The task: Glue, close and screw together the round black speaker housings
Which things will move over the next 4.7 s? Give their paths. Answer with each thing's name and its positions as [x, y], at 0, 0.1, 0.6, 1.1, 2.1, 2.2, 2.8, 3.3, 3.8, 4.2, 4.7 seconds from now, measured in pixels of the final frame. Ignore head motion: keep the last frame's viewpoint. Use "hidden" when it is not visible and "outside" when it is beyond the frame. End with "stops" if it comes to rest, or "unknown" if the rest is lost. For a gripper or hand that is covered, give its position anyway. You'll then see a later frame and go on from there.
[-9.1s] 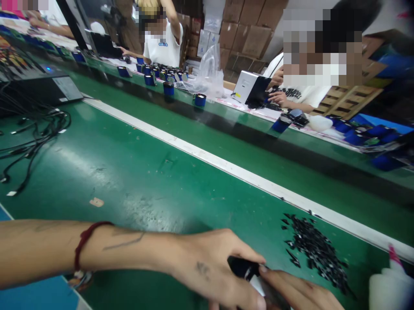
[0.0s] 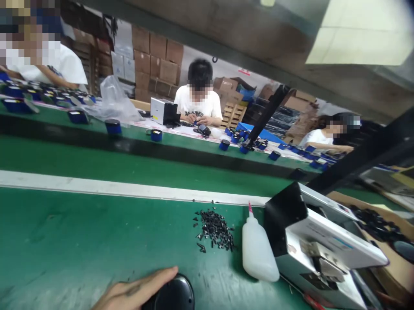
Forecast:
round black speaker housing: hidden hidden hidden [253, 308] outside [253, 308] outside outside outside outside outside
black electric screwdriver: hidden hidden hidden outside outside hidden outside outside outside [401, 263] [412, 268]

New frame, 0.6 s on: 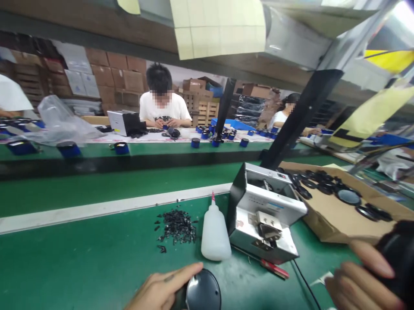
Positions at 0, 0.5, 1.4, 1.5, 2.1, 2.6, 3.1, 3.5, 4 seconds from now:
round black speaker housing: hidden [204, 293] [203, 294] [203, 293] [205, 296] [204, 300] [202, 302] [206, 297] [206, 299]
black electric screwdriver: hidden [320, 178] [320, 259] [320, 273] [323, 188] [254, 219] [241, 215] [239, 215] [245, 217]

